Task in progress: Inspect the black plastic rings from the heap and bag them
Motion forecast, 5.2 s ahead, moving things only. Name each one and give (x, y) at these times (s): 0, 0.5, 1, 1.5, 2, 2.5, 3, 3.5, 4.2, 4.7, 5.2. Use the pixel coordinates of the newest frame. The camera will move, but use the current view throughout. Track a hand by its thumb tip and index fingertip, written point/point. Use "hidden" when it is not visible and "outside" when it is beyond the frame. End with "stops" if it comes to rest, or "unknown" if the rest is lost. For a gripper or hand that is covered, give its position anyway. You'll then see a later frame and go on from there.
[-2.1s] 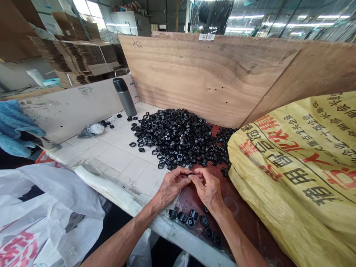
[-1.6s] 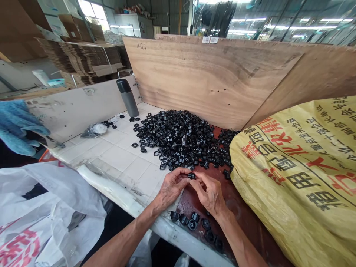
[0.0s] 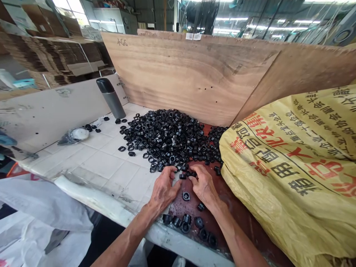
left hand: (180, 180)/(179, 170) (182, 181)/(184, 173) (179, 182)/(181, 175) (179, 181)/(181, 175) (182, 179)/(182, 171) (181, 181)/(182, 171) (180, 179)/(178, 181) (184, 182)/(184, 175) stops
right hand: (193, 177)/(188, 170) (193, 177)/(191, 175) (196, 182)/(189, 172) (195, 178)/(190, 176) (192, 177)/(190, 173) (189, 177)/(189, 173) (186, 179)/(187, 175) (187, 179)/(186, 176) (187, 180)/(185, 172) (187, 180)/(183, 177) (187, 179)/(184, 176)

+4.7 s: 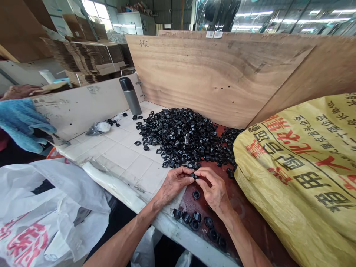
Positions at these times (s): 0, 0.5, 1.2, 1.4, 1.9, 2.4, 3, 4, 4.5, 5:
right hand: (199, 178)/(195, 175) (198, 177)/(196, 174) (198, 176)/(198, 171) (197, 177)/(197, 174) (198, 176)/(197, 178) (199, 177)/(196, 174) (199, 175)/(199, 183) (199, 173)/(194, 179) (199, 175)/(196, 176) (199, 174)/(197, 177)

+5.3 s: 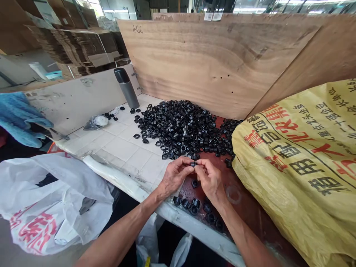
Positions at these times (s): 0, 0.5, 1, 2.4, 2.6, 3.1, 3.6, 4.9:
black plastic ring: (194, 164) (186, 182) (193, 190) stops
black plastic ring: hidden hidden (186, 163) (192, 165) (193, 165) (194, 165) (193, 165) (195, 167)
left hand: (192, 169)/(194, 165) (196, 181)/(195, 183) (184, 165)/(187, 165) (193, 170)/(191, 159) (193, 170)/(193, 162) (193, 169)/(193, 163) (193, 169)/(194, 164) (194, 170)/(196, 166)
right hand: (196, 166)/(195, 166) (203, 167)/(203, 168) (195, 170)/(193, 169) (197, 168)/(195, 164) (197, 168)/(195, 165) (197, 168)/(195, 162) (196, 167)/(195, 174) (198, 164)/(197, 171)

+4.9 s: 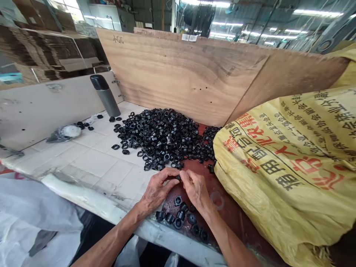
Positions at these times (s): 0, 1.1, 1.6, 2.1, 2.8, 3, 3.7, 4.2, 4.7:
black plastic ring: (179, 177) (168, 199) hidden hidden hidden hidden hidden hidden hidden
handful of black plastic rings: (181, 219) (181, 219) (181, 219) (181, 219) (181, 219) (181, 219) (179, 225) outside hidden
left hand: (177, 180)/(180, 175) (171, 200)/(172, 199) (150, 187)/(145, 191) (161, 179)/(150, 159) (185, 187)/(174, 164) (178, 185)/(168, 168) (183, 260)/(186, 209) outside/(150, 250) outside
right hand: (181, 173)/(180, 180) (210, 193)/(211, 187) (211, 181)/(228, 172) (202, 174)/(215, 168) (200, 168)/(215, 160) (202, 173)/(213, 162) (172, 238)/(181, 205) outside/(145, 252) outside

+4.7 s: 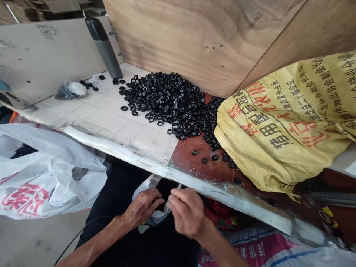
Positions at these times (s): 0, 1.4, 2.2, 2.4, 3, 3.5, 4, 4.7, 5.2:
black plastic ring: hidden hidden hidden hidden (177, 137) (179, 149) (179, 146) stops
left hand: (163, 198)/(163, 201) (182, 142)/(179, 130) (176, 143)/(179, 134) (174, 143)/(179, 135) (178, 141)/(179, 136) (181, 152)/(182, 146) (182, 150)/(181, 145) stops
right hand: (173, 199)/(170, 190) (220, 172)/(243, 162) (194, 146)/(193, 144) (193, 142)/(193, 138) (188, 145)/(186, 143) (193, 139)/(191, 138) (193, 148)/(192, 149) (183, 146)/(180, 142) (181, 144)/(182, 149)

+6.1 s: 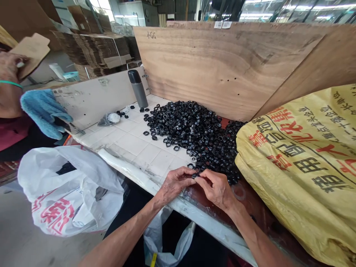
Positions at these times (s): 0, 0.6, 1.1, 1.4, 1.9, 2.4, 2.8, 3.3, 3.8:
black plastic ring: (195, 176) (195, 175) (195, 177) (196, 178) (196, 180) (204, 195) stops
left hand: (196, 180)/(196, 173) (196, 180)/(196, 173) (196, 180)/(196, 175) (196, 181)/(195, 175) (193, 184)/(197, 179) (198, 182)/(197, 181) (198, 179)/(201, 179) (199, 178)/(196, 169) (199, 176)/(201, 170)
right hand: (199, 178)/(198, 180) (200, 179)/(198, 177) (200, 175)/(198, 177) (201, 175)/(198, 179) (196, 178)/(198, 182) (220, 186)/(222, 183) (209, 181)/(209, 183) (203, 175)/(202, 170) (202, 174)/(201, 171)

